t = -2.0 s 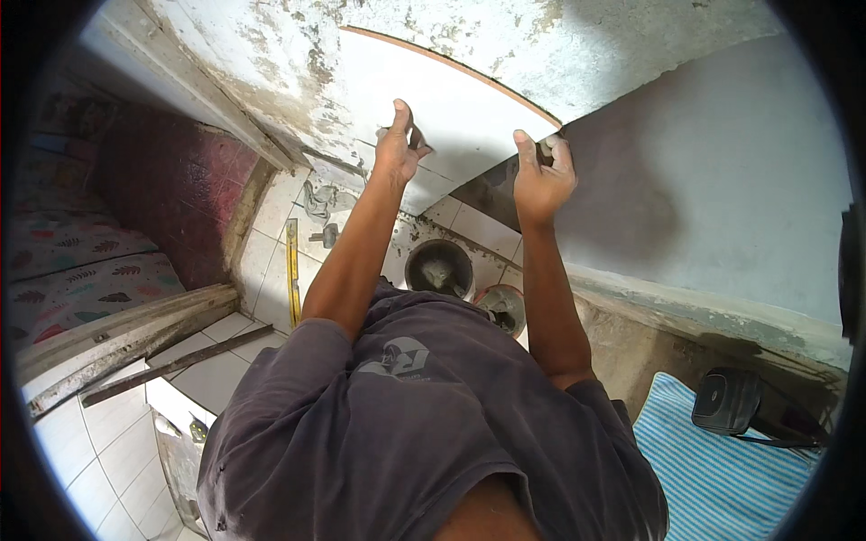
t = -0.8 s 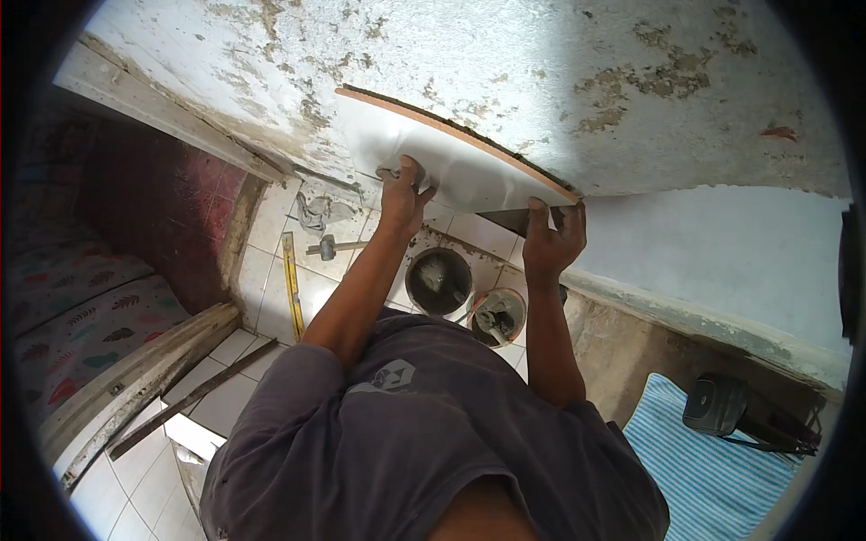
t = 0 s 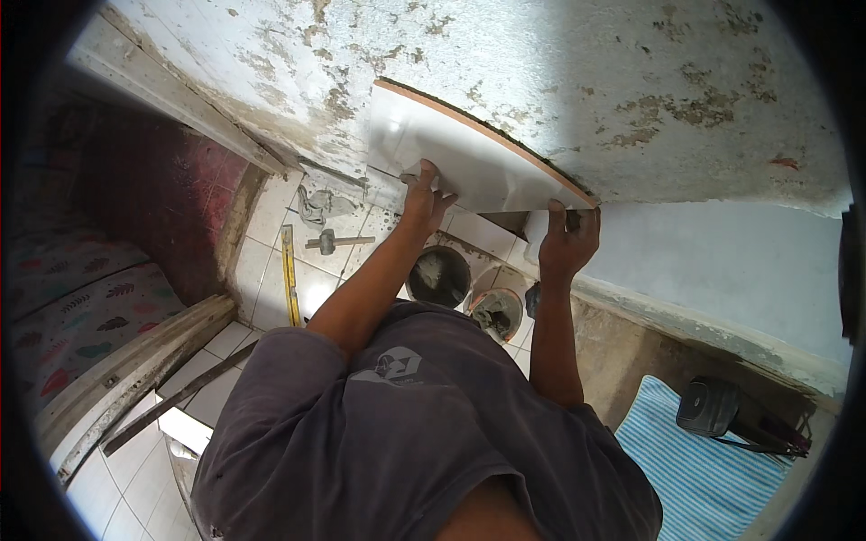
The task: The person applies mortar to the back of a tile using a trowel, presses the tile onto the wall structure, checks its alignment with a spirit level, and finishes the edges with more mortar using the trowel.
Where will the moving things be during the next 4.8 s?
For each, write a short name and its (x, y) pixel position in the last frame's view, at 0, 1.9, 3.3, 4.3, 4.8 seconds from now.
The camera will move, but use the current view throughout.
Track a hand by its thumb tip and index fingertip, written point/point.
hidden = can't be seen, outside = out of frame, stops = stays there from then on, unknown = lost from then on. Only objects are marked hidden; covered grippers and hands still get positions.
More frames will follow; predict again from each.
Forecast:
large white ceramic tile: (476, 160) (473, 165) (490, 180) (450, 160) (442, 157)
left hand: (424, 160)/(419, 164) (432, 160)/(409, 171) (475, 154)/(469, 106) (419, 81)/(325, 28) (438, 90)/(382, 40)
right hand: (555, 200)/(568, 194) (559, 206)/(575, 197) (538, 188)/(556, 196) (530, 184)/(548, 187) (548, 184)/(558, 180)

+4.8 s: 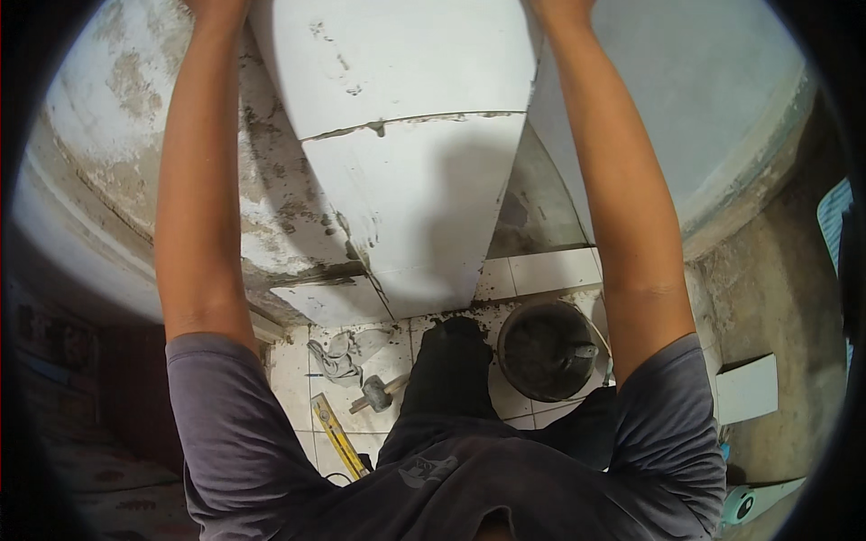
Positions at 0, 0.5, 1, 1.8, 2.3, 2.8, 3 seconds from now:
large white ceramic tile: (399, 47) (401, 52) (395, 50) (404, 61) (397, 59) outside outside

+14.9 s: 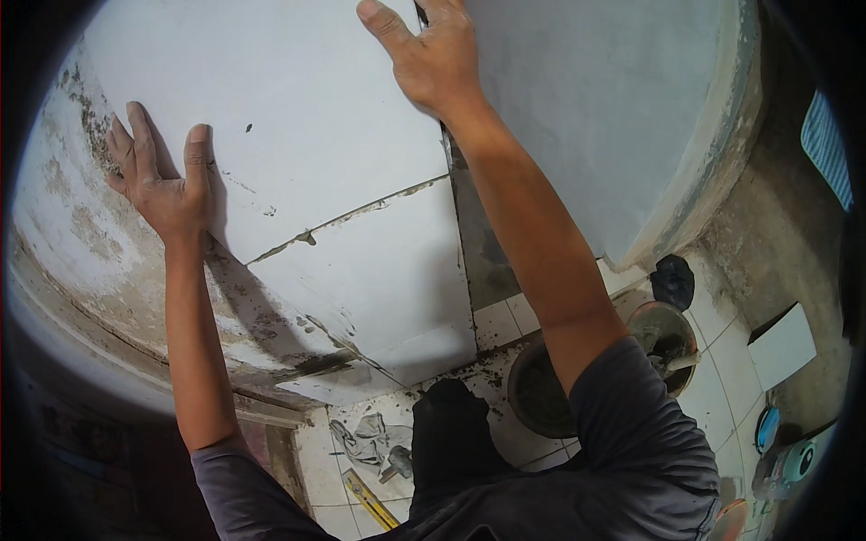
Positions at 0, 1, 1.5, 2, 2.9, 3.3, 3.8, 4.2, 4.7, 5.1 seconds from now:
large white ceramic tile: (284, 101) (293, 72) (398, 127) (398, 127) (398, 127) (398, 127) (283, 57) (278, 55) stops
yellow spirit level: (372, 502) (372, 502) (372, 502) (372, 502) (312, 509) (239, 271) (519, 37) (433, 16) (433, 19) (436, 25)
left hand: (203, 124)/(139, 101) (245, 147)/(150, 110) unknown
right hand: (363, 4)/outside (417, 22)/outside (390, 339)/(396, 327) (424, 332)/(429, 317) (411, 433)/(414, 421) (363, 452)/(358, 402) (525, 169)/(538, 135) (462, 120)/(471, 89) (457, 120)/(467, 84) (456, 119)/(470, 81)

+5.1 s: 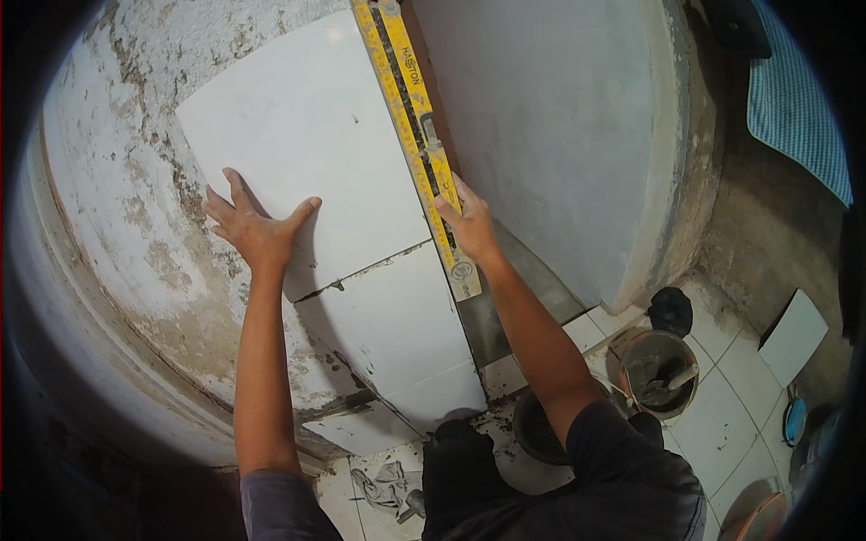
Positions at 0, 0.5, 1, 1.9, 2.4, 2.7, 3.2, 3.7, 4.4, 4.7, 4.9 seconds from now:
right hand: (436, 199)/(445, 170) (432, 184)/(439, 160) (432, 189)/(442, 166) (434, 199)/(443, 172) (434, 199)/(445, 173) (432, 196)/(443, 169) (432, 198)/(445, 172) (439, 211)/(449, 183) stops

